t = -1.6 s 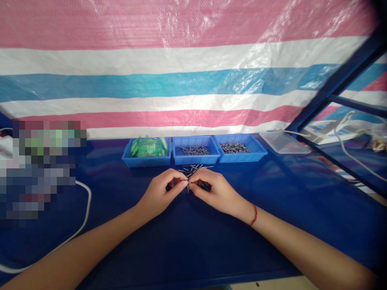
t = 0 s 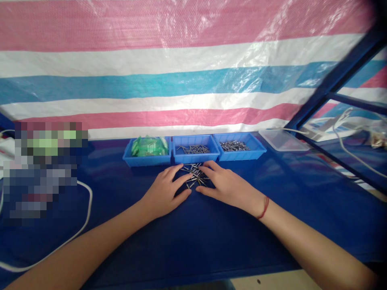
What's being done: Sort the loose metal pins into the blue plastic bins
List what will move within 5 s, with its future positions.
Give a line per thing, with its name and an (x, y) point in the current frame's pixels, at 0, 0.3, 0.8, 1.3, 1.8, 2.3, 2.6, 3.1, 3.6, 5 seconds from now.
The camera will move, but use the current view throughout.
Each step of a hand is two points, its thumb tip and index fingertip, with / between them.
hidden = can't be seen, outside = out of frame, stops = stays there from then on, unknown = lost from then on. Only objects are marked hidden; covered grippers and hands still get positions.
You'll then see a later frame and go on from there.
metal pin: hidden hidden hidden (190, 179) (190, 180) (189, 178) (197, 162) hidden hidden hidden
left hand: (189, 191)/(192, 176) (188, 190)/(193, 177) (187, 188)/(193, 182) (188, 184)/(191, 183) (187, 184)/(191, 184) (184, 181)/(187, 180) (186, 184)/(189, 177) (184, 186)/(186, 181) (184, 187)/(187, 181) (189, 187)/(189, 187)
right hand: (199, 188)/(198, 172) (200, 185)/(198, 171) (201, 179)/(198, 181) (193, 180)/(194, 180) (192, 180)/(192, 181) (192, 180)/(191, 181) (204, 166)/(201, 169) (223, 154)/(221, 156) (205, 183)/(205, 187) (191, 182)/(192, 184)

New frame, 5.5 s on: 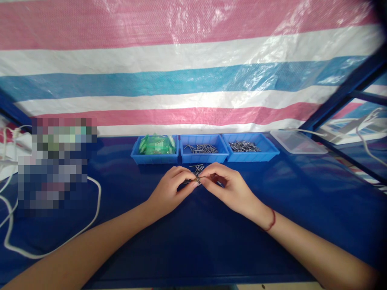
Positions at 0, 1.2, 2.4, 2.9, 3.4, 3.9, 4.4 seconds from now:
metal pin: hidden hidden (195, 183) (198, 184) (197, 180) (245, 135) hidden
right hand: (203, 181)/(201, 182) (217, 168)/(215, 170) (200, 190)/(201, 195) (199, 190)/(196, 192) (202, 185)/(203, 183) (250, 137)/(249, 139) (234, 148)/(232, 147)

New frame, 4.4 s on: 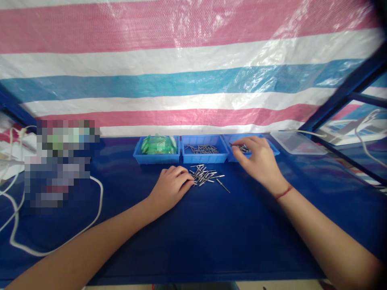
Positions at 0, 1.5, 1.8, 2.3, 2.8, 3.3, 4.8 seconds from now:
metal pin: hidden (197, 179) (198, 178) (198, 177) (224, 146) hidden hidden
right hand: (235, 148)/(233, 148) (201, 183)/(199, 186) (200, 182)/(198, 186) (203, 180)/(202, 183) (233, 149)/(231, 152) (218, 163)/(215, 159) (201, 182)/(198, 187)

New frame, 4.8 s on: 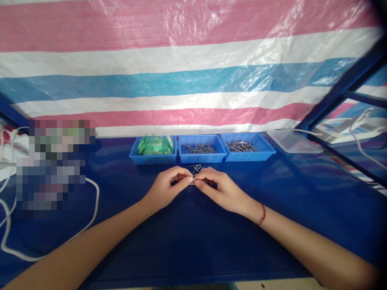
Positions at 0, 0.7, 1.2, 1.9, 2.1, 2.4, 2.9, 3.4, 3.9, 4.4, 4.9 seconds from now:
metal pin: (194, 180) (194, 176) (221, 145) hidden hidden hidden hidden hidden hidden hidden hidden
metal pin: hidden hidden hidden hidden hidden (195, 181) (194, 180) (193, 179) (194, 178) (200, 172) hidden
right hand: (197, 183)/(194, 188) (198, 181)/(197, 183) (231, 149)/(228, 150) (208, 172)/(202, 164) (201, 182)/(195, 175) (197, 185)/(194, 187) (197, 185)/(196, 189) (197, 184)/(195, 188) (198, 184)/(195, 187) (207, 173)/(209, 178) (235, 146)/(234, 144)

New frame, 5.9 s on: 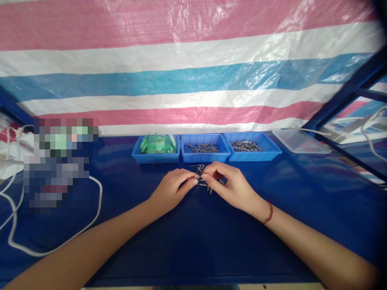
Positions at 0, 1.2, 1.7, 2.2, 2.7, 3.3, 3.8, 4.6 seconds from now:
metal pin: (200, 176) (200, 177) (204, 165) hidden hidden hidden hidden hidden
left hand: (196, 181)/(199, 181) (197, 183)/(198, 185) (195, 181)/(196, 173) (196, 188)/(199, 183) (193, 182)/(193, 183) (194, 182)/(195, 183) (191, 177)/(192, 167) (192, 177)/(194, 178)
right hand: (205, 177)/(206, 181) (204, 178)/(204, 181) (212, 169)/(210, 172) (243, 146)/(245, 145) (204, 184)/(202, 182) (201, 183)/(199, 184) (201, 181)/(199, 185) (203, 177)/(203, 179)

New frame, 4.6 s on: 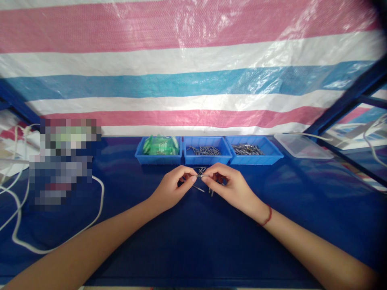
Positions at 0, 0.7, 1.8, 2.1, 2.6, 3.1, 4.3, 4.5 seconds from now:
metal pin: hidden hidden hidden (200, 183) (199, 181) (225, 150) hidden hidden
left hand: (195, 179)/(196, 179) (196, 186)/(197, 188) (199, 185)/(202, 179) (200, 184)/(199, 185) (197, 181)/(198, 182) (196, 184)/(200, 177) (200, 193)/(205, 192) (198, 188)/(206, 186)
right hand: (205, 179)/(205, 180) (254, 143)/(256, 143) (198, 190)/(195, 193) (199, 188)/(199, 190) (201, 186)/(198, 186) (234, 151)/(233, 153) (208, 182)/(207, 185) (207, 187)/(204, 189)

